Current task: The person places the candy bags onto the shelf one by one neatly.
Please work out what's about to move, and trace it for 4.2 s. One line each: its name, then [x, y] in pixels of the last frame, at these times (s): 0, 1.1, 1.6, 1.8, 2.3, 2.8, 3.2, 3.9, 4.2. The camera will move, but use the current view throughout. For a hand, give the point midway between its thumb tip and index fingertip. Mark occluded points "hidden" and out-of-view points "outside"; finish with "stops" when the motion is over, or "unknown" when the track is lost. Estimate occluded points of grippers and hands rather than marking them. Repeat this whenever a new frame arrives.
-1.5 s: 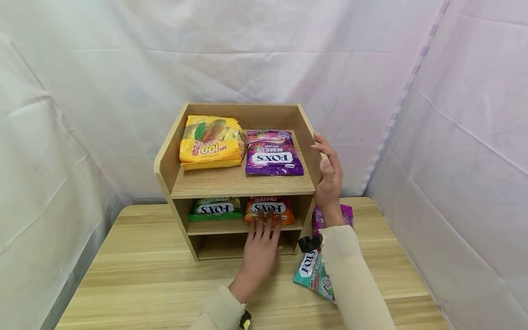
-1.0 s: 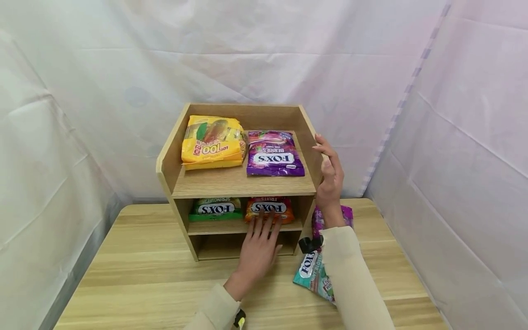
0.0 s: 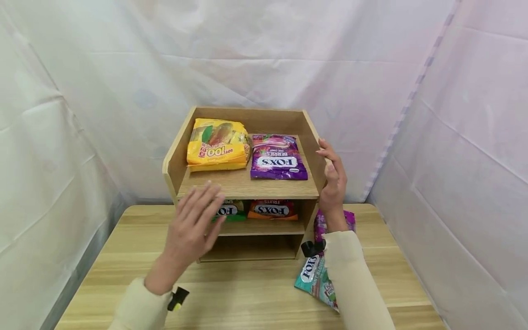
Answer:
left hand: [223, 206] [182, 158] [175, 159] stops
right hand: [325, 159] [324, 159] [324, 157] [325, 157] [336, 209] [325, 258] [320, 268] [313, 276] [307, 280]

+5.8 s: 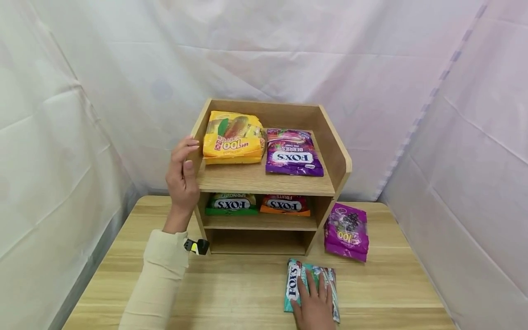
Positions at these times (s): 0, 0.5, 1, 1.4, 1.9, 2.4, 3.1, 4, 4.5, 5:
teal Fox's Mint Blossom candy bag: [312, 289] [295, 288] [285, 288] [285, 287] [283, 285] [276, 290] [272, 290] [264, 291] stops
right hand: [294, 294] [277, 296] [268, 297] [268, 296] [263, 296] [260, 305] [280, 290] [270, 287] [268, 286] [277, 288]

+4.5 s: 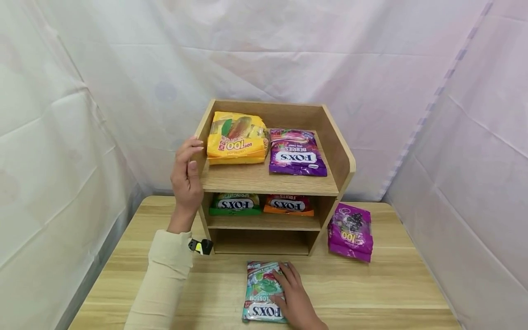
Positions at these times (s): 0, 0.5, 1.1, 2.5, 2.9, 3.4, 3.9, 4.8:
teal Fox's Mint Blossom candy bag: [266, 291] [267, 291] [267, 290] [255, 287] [248, 285] [241, 270] [239, 266] [237, 254]
right hand: [272, 286] [281, 288] [280, 287] [272, 280] [266, 276] [258, 264] [257, 260] [256, 251]

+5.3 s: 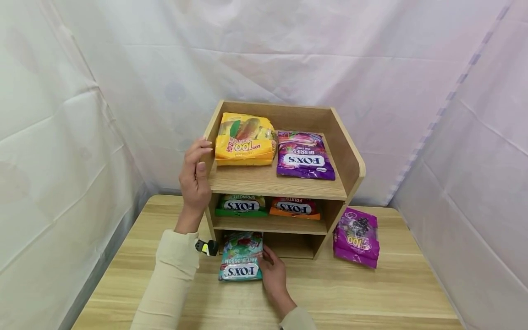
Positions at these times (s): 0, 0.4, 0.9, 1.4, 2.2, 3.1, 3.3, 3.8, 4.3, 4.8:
teal Fox's Mint Blossom candy bag: [241, 255] [242, 255] [242, 255] [242, 255] [243, 252] [242, 244] stops
right hand: [260, 253] [254, 260] [240, 275] [239, 273] [238, 267] [238, 257] [238, 261] [237, 269] [236, 266] [239, 259]

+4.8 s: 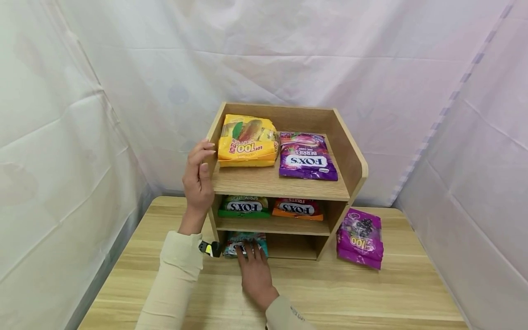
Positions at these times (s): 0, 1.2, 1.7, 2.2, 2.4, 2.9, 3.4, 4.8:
right hand: [242, 260] [238, 262] [240, 259] [240, 262] [239, 263] [243, 269] [261, 277] [319, 273]

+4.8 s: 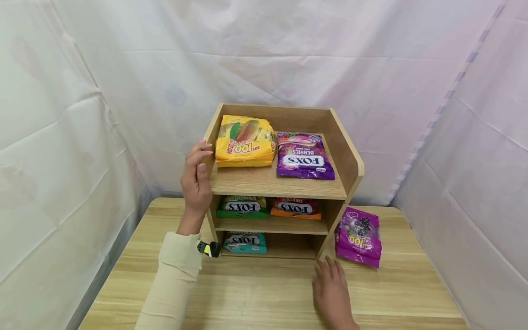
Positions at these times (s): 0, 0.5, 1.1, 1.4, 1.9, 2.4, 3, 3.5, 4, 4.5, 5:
purple Lot 100 gummy bag: [358, 236] [358, 236] [358, 236] [357, 236] [356, 237] [356, 239] [355, 241] [354, 245] [353, 250] [350, 258] [348, 266]
right hand: [318, 271] [333, 262] [345, 245] [345, 240] [346, 239] [344, 242] [343, 248] [341, 254] [339, 260] [337, 270] [335, 277]

